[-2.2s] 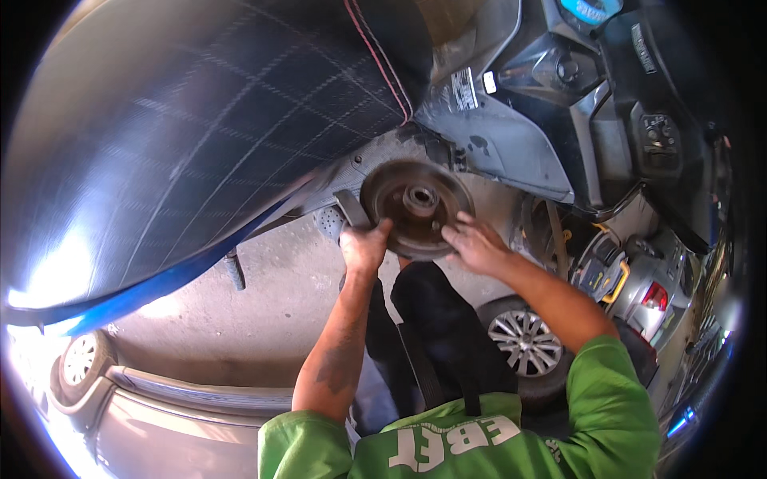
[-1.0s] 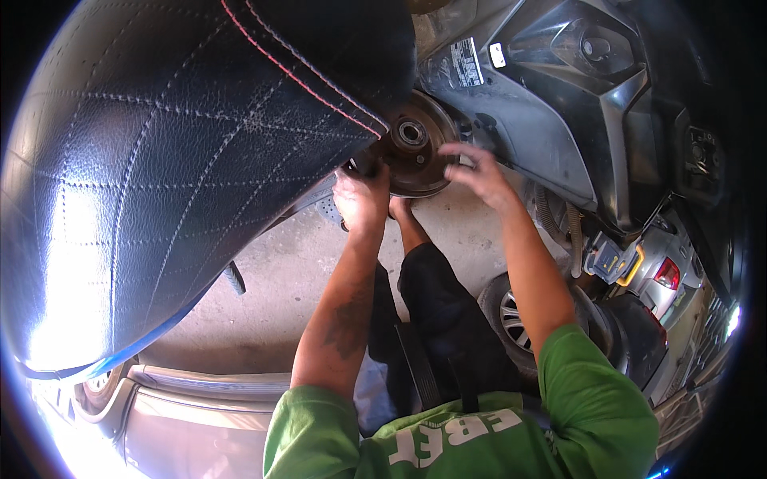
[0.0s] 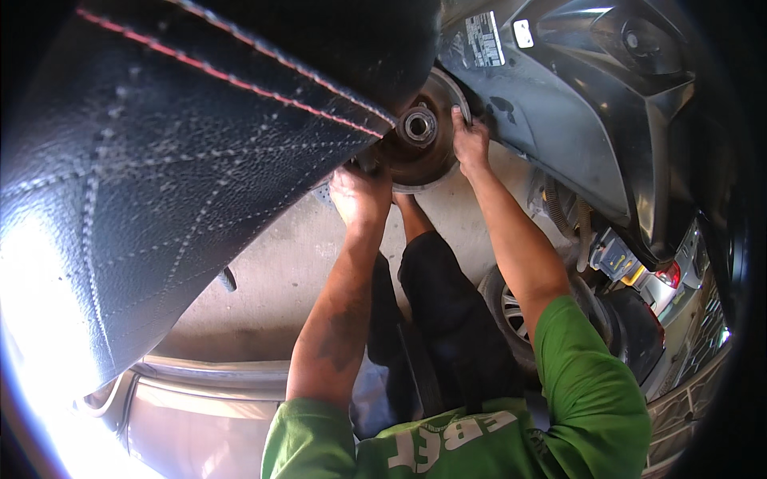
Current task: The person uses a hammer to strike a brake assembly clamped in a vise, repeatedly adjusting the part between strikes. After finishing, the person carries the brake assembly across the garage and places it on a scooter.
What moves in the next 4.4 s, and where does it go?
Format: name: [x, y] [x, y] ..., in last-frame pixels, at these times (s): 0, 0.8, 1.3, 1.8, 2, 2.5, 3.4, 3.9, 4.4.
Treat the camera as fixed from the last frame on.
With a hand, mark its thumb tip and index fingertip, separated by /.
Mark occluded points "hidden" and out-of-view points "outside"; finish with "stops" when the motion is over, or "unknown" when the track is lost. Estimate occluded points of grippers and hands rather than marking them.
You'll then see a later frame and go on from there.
short flat metal bar: [366, 160] [387, 167] [390, 140] [386, 131] [386, 131] hidden hidden hidden hidden
left hand: [383, 159]/[349, 157] [411, 180]/[403, 184] [398, 208]/[389, 197] [326, 270]/[390, 256] [358, 308]/[400, 292] [406, 327]/[401, 299] [625, 328]/[617, 313] [617, 294]/[615, 280] [670, 262]/[669, 254]
right hand: [453, 107]/[451, 116] [432, 166]/[435, 148] [394, 162]/[402, 130] [373, 337]/[362, 308] [454, 324]/[456, 299] [520, 317]/[512, 311] [594, 339]/[594, 331] [627, 320]/[625, 311] [633, 288]/[630, 284]

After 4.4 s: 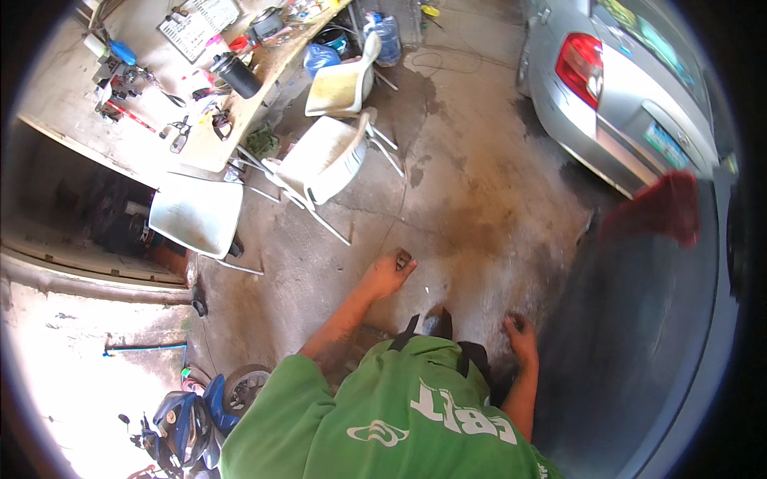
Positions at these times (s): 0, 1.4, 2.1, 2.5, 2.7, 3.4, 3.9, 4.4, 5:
left hand: [414, 268]/[406, 263] [425, 7]/[421, 10] [433, 27]/[432, 33] [440, 3]/[440, 7] outside/[451, 2] outside/[451, 0] outside outside [489, 2]/[492, 6]
right hand: [507, 323]/[510, 316] [525, 114]/[525, 121] [514, 29]/[514, 34] [517, 18]/[515, 20] outside outside outside outside outside

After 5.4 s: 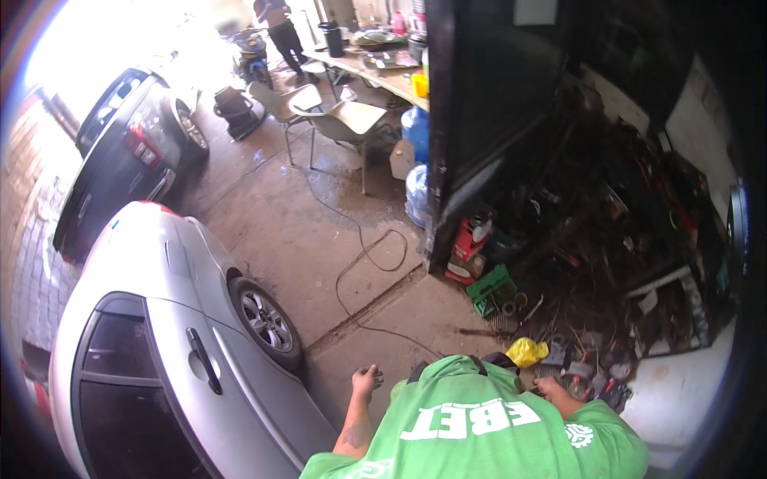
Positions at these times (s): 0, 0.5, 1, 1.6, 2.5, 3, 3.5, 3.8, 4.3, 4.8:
left hand: [374, 365]/[376, 370] [330, 337]/[332, 343] [295, 293]/[296, 301] [232, 227]/[233, 234] [224, 194]/[227, 201] [227, 196]/[229, 205] [195, 217]/[199, 221] [194, 234]/[201, 239] [168, 227]/[172, 231] [135, 256]/[140, 261]
right hand: [532, 379]/[532, 378] [465, 289]/[468, 292] [321, 218]/[327, 219] [350, 202]/[353, 209] [306, 138]/[309, 138] [255, 160]/[258, 162] [272, 164]/[279, 164] [225, 168]/[230, 169] [157, 212]/[159, 214] [128, 234]/[132, 235]

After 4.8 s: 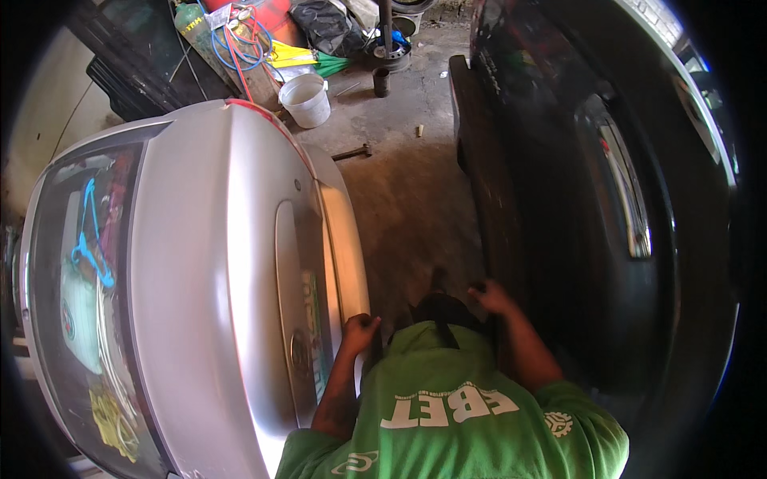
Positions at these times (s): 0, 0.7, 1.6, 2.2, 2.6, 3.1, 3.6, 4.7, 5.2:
left hand: [378, 320]/[370, 321] [346, 167]/[342, 178] [323, 107]/[327, 117] [318, 89]/[317, 97] [321, 58]/[318, 63] [399, 34]/[397, 37] [449, 101]/[470, 105] [490, 365]/[507, 362] [470, 388]/[474, 369]
right hand: [465, 292]/[469, 286] [413, 119]/[416, 119] [396, 74]/[399, 78] [438, 101]/[440, 108] [403, 119]/[406, 129] [372, 156]/[374, 165] [375, 171]/[372, 184] [380, 421]/[375, 420] outside

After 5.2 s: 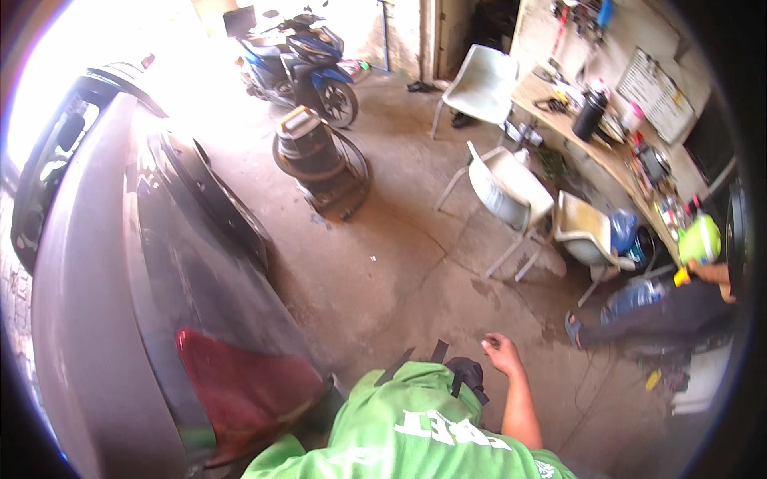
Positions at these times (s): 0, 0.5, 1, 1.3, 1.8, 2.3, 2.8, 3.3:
left hand: [335, 425]/[322, 424] [358, 351]/[347, 365] [270, 217]/[267, 223] [237, 162]/[237, 166] [211, 126]/[212, 131] [199, 103]/[197, 108] [200, 93]/[199, 98] [195, 84]/[195, 88]
right hand: [483, 345]/[487, 338] [442, 207]/[445, 201] [298, 149]/[300, 146] [284, 135]/[285, 127] [286, 126]/[294, 127] [268, 97]/[273, 101] [256, 90]/[260, 92] [225, 72]/[228, 73]

